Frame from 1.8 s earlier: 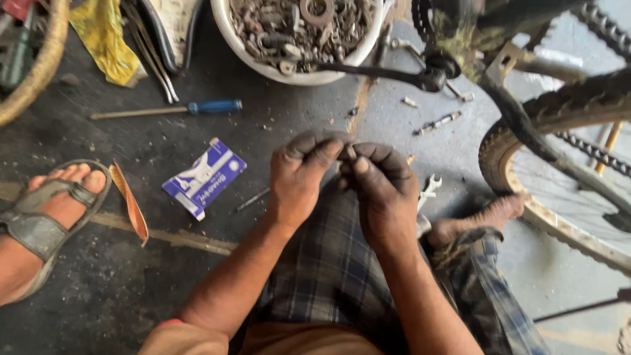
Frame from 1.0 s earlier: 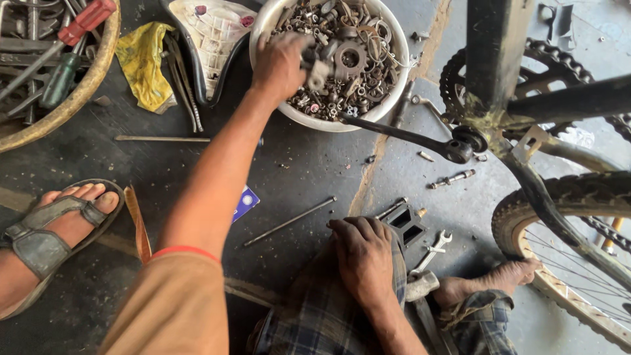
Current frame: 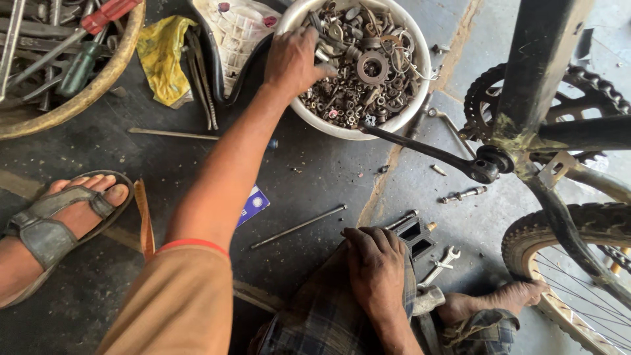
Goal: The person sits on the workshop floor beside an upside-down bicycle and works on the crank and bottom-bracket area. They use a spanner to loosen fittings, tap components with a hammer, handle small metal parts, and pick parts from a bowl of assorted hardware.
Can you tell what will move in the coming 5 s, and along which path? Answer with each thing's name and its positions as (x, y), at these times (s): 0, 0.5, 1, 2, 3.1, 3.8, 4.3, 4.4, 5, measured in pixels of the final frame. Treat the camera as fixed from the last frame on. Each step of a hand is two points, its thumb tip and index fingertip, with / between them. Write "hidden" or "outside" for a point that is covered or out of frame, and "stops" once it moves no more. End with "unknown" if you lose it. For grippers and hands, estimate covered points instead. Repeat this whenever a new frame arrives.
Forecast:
large rusty metal ring: (372, 68) (372, 68) (372, 68) hidden (367, 20) (359, 21) stops
left hand: (336, 72)/(310, 44) (300, 68)/(299, 62) (306, 102)/(305, 54) (385, 119)/(385, 57) (373, 102)/(373, 70) (382, 111)/(390, 76) (353, 110)/(342, 93) (361, 102)/(347, 87) (392, 58)/(389, 65)

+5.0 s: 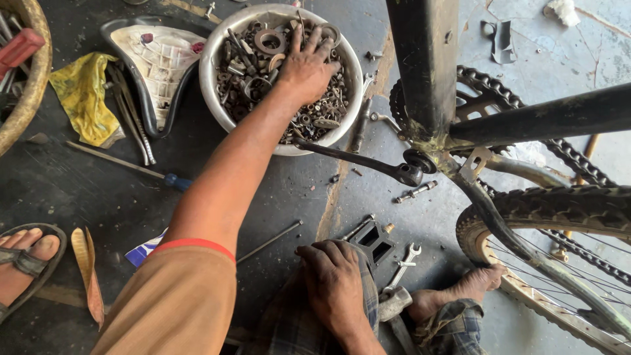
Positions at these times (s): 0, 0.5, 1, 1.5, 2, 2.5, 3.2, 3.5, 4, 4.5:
metal cotter pin: hidden hidden hidden hidden hidden (322, 89) (301, 186) (307, 210) (325, 225) hidden
black bicycle crank arm: (359, 160) (359, 160) (359, 160) (359, 160) (359, 160) (359, 160) (359, 160) (359, 160) (359, 160) (377, 154)
left hand: (330, 68)/(329, 75) (344, 130)/(341, 94) (317, 116)/(309, 108) (319, 94)/(307, 84) (330, 92)/(331, 82) (314, 85)/(313, 83) (289, 188)/(292, 176) (299, 213)/(302, 203) (319, 238)/(312, 231) (350, 131)/(353, 129)
right hand: (306, 261)/(302, 249) (303, 261)/(300, 247) (306, 260)/(302, 247) (303, 262)/(299, 250) (303, 262)/(299, 250) (303, 262)/(300, 250) (313, 250)/(315, 233) (310, 252)/(312, 238) (318, 250)/(322, 238) (349, 234)/(354, 230)

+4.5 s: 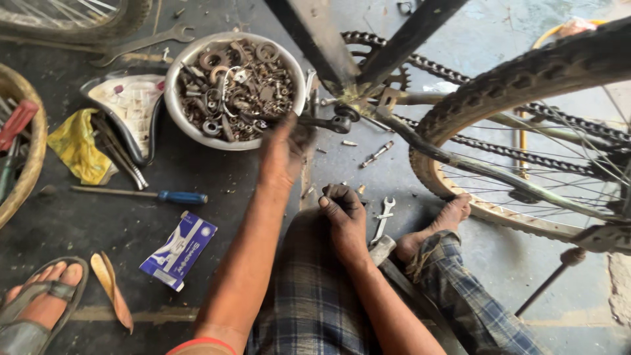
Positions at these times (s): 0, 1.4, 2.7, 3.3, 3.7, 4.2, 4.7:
metal cotter pin: hidden (305, 199) (302, 198) (306, 200) (310, 199) (315, 194) (321, 195)
black bicycle crank arm: (317, 122) (320, 83) (270, 89) (281, 100) (281, 100) (310, 95) (346, 95)
left hand: (295, 113)/(298, 111) (336, 95)/(332, 98) (269, 81)/(276, 77) (327, 41)/(329, 45) (340, 60)/(343, 66) (289, 56)/(293, 54) (318, 203)/(321, 180)
right hand: (322, 200)/(326, 195) (315, 191)/(314, 190) (310, 191)/(309, 192) (312, 195)/(311, 195) (316, 197)/(315, 197) (322, 194)/(322, 195) (326, 189)/(326, 190)

